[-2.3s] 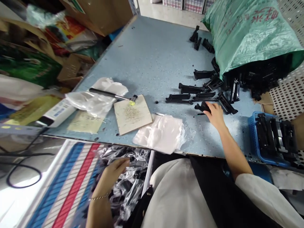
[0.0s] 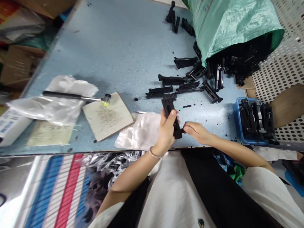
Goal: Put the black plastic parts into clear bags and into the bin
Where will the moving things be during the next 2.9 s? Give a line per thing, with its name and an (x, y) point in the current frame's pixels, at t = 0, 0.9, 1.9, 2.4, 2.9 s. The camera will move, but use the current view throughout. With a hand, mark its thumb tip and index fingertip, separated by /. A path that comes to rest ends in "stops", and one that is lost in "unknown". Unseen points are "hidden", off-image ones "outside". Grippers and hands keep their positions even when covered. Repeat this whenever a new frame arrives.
black plastic part: (171, 118) (182, 125) (184, 126) stops
black plastic part: (211, 92) (211, 92) (185, 121) (178, 122) (168, 123)
left hand: (175, 109)/(175, 112) (184, 115)/(181, 116) (190, 121)/(185, 109) (184, 115)/(184, 115) (171, 118)/(167, 109)
right hand: (182, 130)/(183, 135) (189, 116)/(190, 116) (190, 109)/(190, 116) (189, 114)/(190, 115) (180, 113)/(180, 117)

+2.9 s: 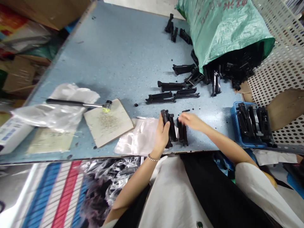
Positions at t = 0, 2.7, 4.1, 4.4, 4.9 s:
black plastic part: (187, 94) (188, 118) (209, 126) stops
black plastic part: (160, 98) (160, 98) (164, 97) (190, 108) (187, 132)
left hand: (169, 122)/(166, 114) (191, 120)/(183, 103) (165, 101)/(161, 90) (187, 117)/(181, 106) (188, 127)/(191, 122)
right hand: (179, 117)/(179, 121) (195, 110)/(197, 113) (215, 135)/(222, 143) (208, 123)/(210, 115) (194, 110)/(188, 106)

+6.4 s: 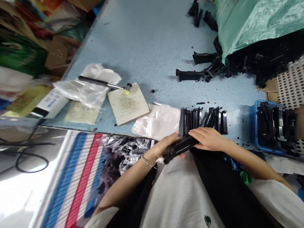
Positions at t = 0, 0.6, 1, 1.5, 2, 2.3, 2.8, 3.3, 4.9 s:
black plastic part: (185, 121) (185, 121) (185, 121) (185, 121) (185, 121) (185, 121) (185, 121) (190, 123) (172, 131)
black plastic part: (181, 148) (183, 111) (192, 109) (173, 113) (182, 138) (180, 132) (166, 129) hidden hidden
clear plastic bag: hidden (157, 122) (159, 122) (157, 123) (161, 121) (161, 121) (166, 124) hidden hidden
left hand: (178, 130)/(185, 144) (165, 128)/(169, 125) (172, 125)/(171, 126) (168, 124)/(163, 125) (167, 130)/(170, 117) (167, 136)/(172, 121) (167, 148)/(171, 140) (126, 171)/(122, 176) (160, 131)/(165, 117)
right hand: (194, 143)/(189, 133) (187, 121)/(182, 122) (194, 118)/(190, 120) (180, 122)/(175, 125) (196, 135)/(187, 152) (187, 128)/(181, 143) (171, 156)/(166, 145) (190, 128)/(193, 121) (179, 134)/(173, 137)

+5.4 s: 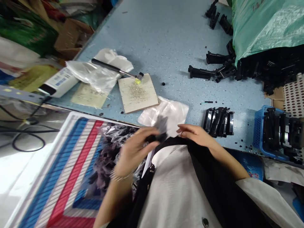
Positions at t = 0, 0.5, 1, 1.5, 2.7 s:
black plastic part: (209, 120) (202, 121) (201, 105) (189, 104) hidden
right hand: (184, 131)/(178, 125) (210, 113)/(204, 112) (197, 115)/(195, 116) (188, 115)/(188, 117) (213, 123)/(216, 117)

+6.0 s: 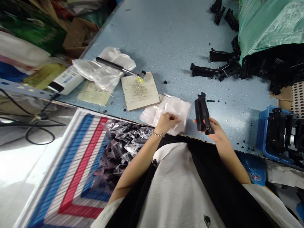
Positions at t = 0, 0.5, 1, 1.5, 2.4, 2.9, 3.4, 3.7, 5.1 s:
green woven sack of parts: (272, 27) (272, 27) (272, 27) (272, 27) (272, 27) (272, 27) (272, 27) (272, 27) outside
black plastic part: (203, 114) (188, 111) (189, 114) (190, 127) (180, 111) (75, 170) hidden hidden hidden
clear plastic bag: (170, 114) (169, 114) (170, 114) (173, 112) (183, 108) (88, 164) hidden hidden hidden
left hand: (179, 119)/(176, 120) (173, 118)/(167, 116) (167, 122)/(174, 121) (175, 125)/(183, 115) (182, 137)/(186, 127) (99, 161)/(93, 159) (139, 149)/(137, 148) (186, 88)/(185, 80) unknown
right hand: (203, 121)/(200, 121) (189, 116)/(187, 117) (189, 118)/(189, 119) (190, 129)/(186, 132) (183, 125)/(191, 116) (176, 124)/(178, 122) (187, 117)/(187, 118) (233, 87)/(233, 85) (286, 49)/(280, 55)

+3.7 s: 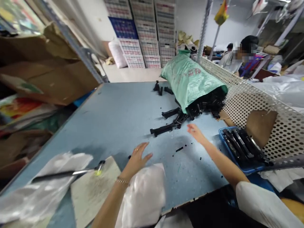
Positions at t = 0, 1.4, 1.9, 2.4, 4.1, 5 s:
green woven sack of parts: (191, 81) (179, 86) (180, 83) (181, 86) stops
black plastic part: (161, 130) (161, 130) (161, 130) (129, 123) hidden hidden
black plastic part: hidden hidden (185, 147) (185, 147) (185, 147) (188, 165)
right hand: (188, 130)/(187, 128) (202, 96)/(202, 99) (202, 111)/(203, 110) (192, 164)/(191, 152) (187, 157)/(188, 158) (199, 151)/(197, 148)

